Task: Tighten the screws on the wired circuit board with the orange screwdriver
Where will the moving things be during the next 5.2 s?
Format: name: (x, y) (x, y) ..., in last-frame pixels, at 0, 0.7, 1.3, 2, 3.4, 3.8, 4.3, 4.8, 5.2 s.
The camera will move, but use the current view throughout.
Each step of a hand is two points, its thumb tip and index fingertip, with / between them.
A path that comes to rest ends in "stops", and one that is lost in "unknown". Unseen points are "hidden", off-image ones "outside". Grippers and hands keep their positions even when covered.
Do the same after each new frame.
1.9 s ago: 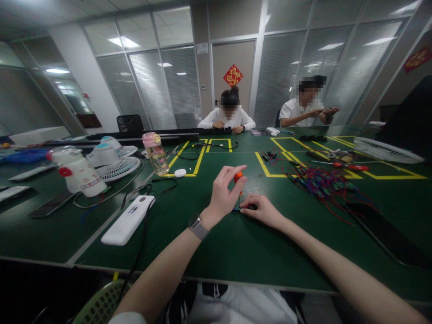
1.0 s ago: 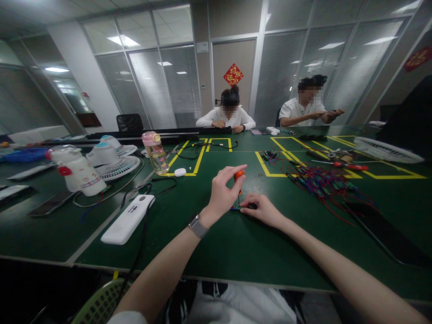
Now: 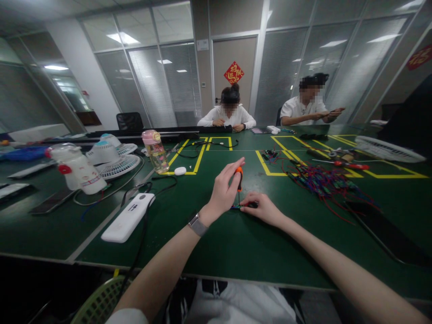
left hand: (239, 173)/(247, 159) (242, 173)/(245, 166) (246, 176)/(249, 168) (246, 177)/(250, 171) (245, 176)/(249, 169) (238, 174)/(245, 161) (244, 176)/(248, 168) (242, 173)/(243, 170) (241, 174)/(249, 165)

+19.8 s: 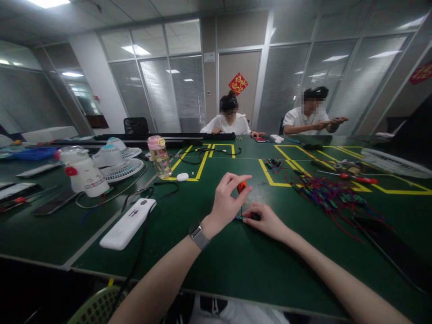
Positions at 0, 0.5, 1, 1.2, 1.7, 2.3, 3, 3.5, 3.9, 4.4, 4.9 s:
left hand: (249, 186)/(251, 176) (245, 184)/(253, 172) (248, 186)/(251, 176) (243, 184)/(250, 172) (245, 187)/(251, 176) (247, 185)/(253, 174) (244, 183)/(245, 171) (243, 183)/(244, 171) (241, 182)/(247, 170) (250, 187)/(248, 181) (243, 182)/(246, 173)

